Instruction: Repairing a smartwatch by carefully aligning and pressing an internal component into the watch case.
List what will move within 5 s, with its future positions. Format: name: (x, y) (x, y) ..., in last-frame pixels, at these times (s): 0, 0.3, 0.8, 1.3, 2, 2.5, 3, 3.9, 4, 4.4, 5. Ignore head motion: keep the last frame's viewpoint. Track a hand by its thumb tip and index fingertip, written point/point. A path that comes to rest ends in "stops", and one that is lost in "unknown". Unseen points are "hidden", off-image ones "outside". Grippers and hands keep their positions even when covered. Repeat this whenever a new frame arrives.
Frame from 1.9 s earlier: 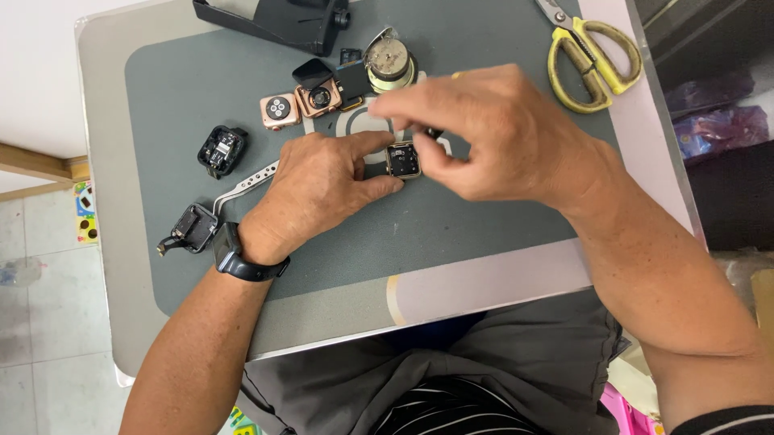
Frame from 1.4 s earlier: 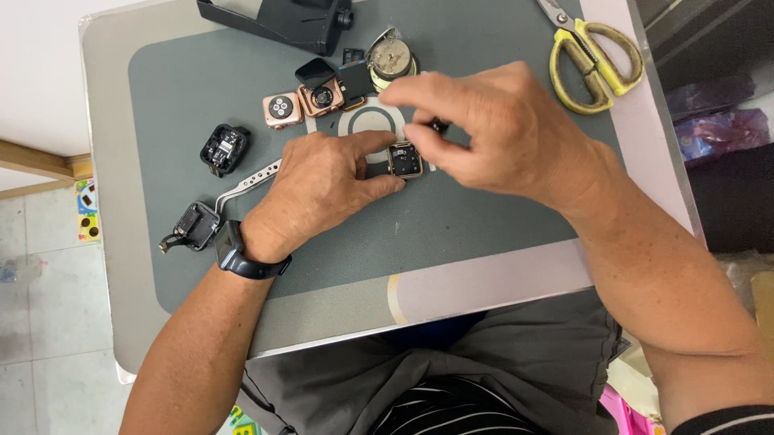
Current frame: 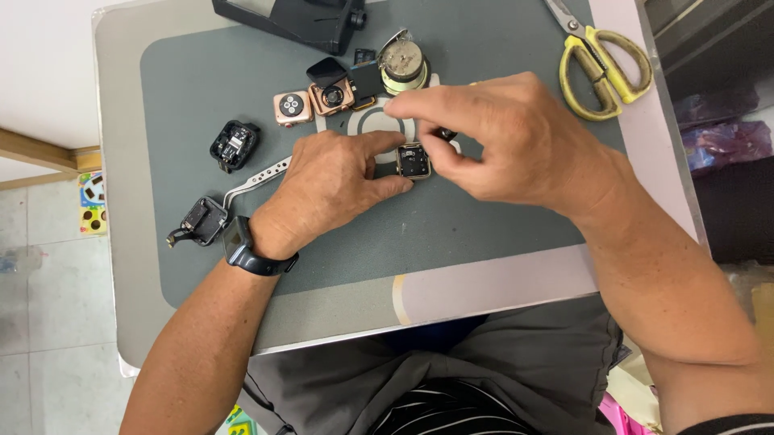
black precision screwdriver: (445, 133) (448, 131) (457, 127) (451, 127) (452, 125) (451, 128) (458, 122) (456, 121) (459, 123) (456, 127) (452, 131)
left hand: (404, 185)/(399, 153) (405, 183)/(408, 142) (403, 184)/(406, 144) (405, 185)/(404, 143) (404, 185)/(403, 146) (404, 185)/(401, 149) (404, 185)/(405, 145) (406, 184)/(401, 149) (406, 184)/(405, 138) (409, 183)/(406, 145) (408, 183)/(401, 158)
right hand: (434, 121)/(396, 108) (439, 124)/(396, 106) (426, 118)/(410, 101) (436, 117)/(401, 102) (441, 121)/(398, 96) (440, 120)/(395, 101) (435, 108)/(423, 105) (448, 120)/(414, 85) (439, 115)/(410, 86) (436, 123)/(410, 102) (438, 122)/(397, 110)

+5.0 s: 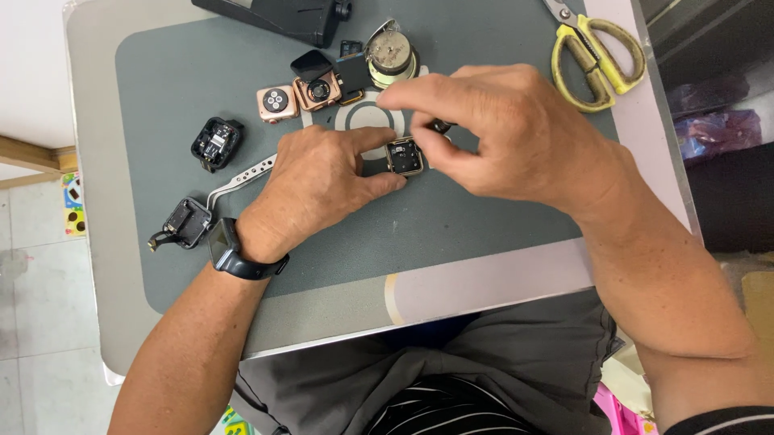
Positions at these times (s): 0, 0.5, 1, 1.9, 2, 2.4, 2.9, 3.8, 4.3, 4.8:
black precision screwdriver: (440, 126) (442, 120) (439, 119) (452, 107) (442, 116) (441, 118) (444, 118) (445, 115) (447, 119) (443, 127)
left hand: (397, 179)/(390, 153) (396, 180)/(395, 138) (396, 179)/(397, 140) (399, 180)/(396, 139) (396, 179)/(400, 145) (399, 180)/(394, 139) (397, 181)/(396, 137) (402, 178)/(398, 141) (399, 177)/(398, 141) (400, 181)/(398, 151)
right hand: (426, 116)/(383, 104) (427, 112)/(383, 92) (434, 112)/(383, 84) (425, 94)/(400, 65) (436, 115)/(389, 79) (435, 118)/(396, 94) (424, 111)/(404, 102) (438, 119)/(402, 88) (429, 112)/(421, 110) (431, 122)/(380, 96)

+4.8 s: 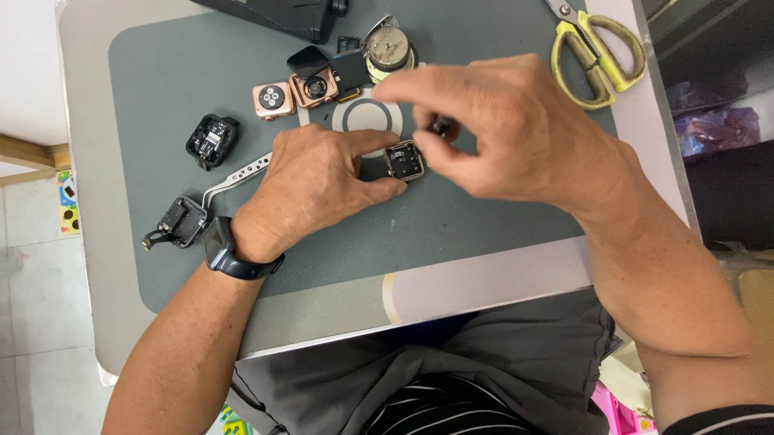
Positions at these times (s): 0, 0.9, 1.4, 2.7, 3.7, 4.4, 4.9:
black precision screwdriver: (441, 124) (452, 111) (443, 123) (460, 113) (453, 121) (439, 128) (457, 117)
right hand: (429, 119)/(377, 93) (415, 113)/(407, 82) (425, 128)/(380, 99) (433, 109)/(438, 122) (418, 116)/(434, 119) (423, 130)/(377, 89) (419, 119)/(457, 123)

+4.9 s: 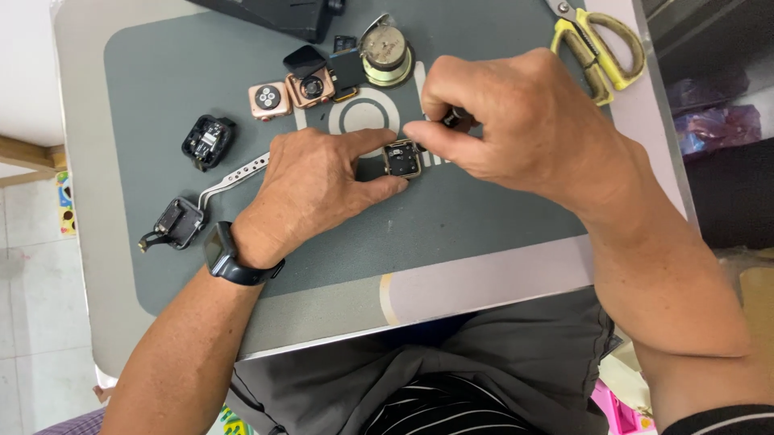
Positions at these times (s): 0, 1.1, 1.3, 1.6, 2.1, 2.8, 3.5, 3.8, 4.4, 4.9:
black precision screwdriver: (453, 117) (439, 124) (432, 131) (430, 133) (440, 120) (436, 127) (437, 127) (438, 127) (436, 126) (446, 122)
left hand: (398, 178)/(392, 149) (399, 180)/(401, 137) (399, 178)/(403, 136) (399, 177)/(401, 137) stops
right hand: (415, 119)/(454, 123) (410, 118)/(383, 88) (428, 132)/(370, 94) (420, 134)/(370, 97) (409, 124)/(386, 78) (416, 127)/(378, 88) (410, 118)/(380, 96) (414, 120)/(381, 95) (425, 134)/(374, 93) (416, 114)/(447, 127)

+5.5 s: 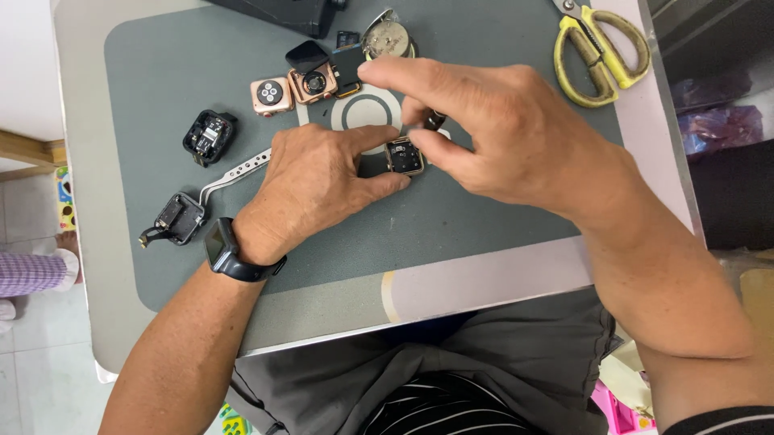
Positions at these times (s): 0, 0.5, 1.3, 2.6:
right hand: (420, 123)/(373, 74) (429, 139)/(386, 62) (410, 124)/(394, 76) (424, 134)/(380, 83)

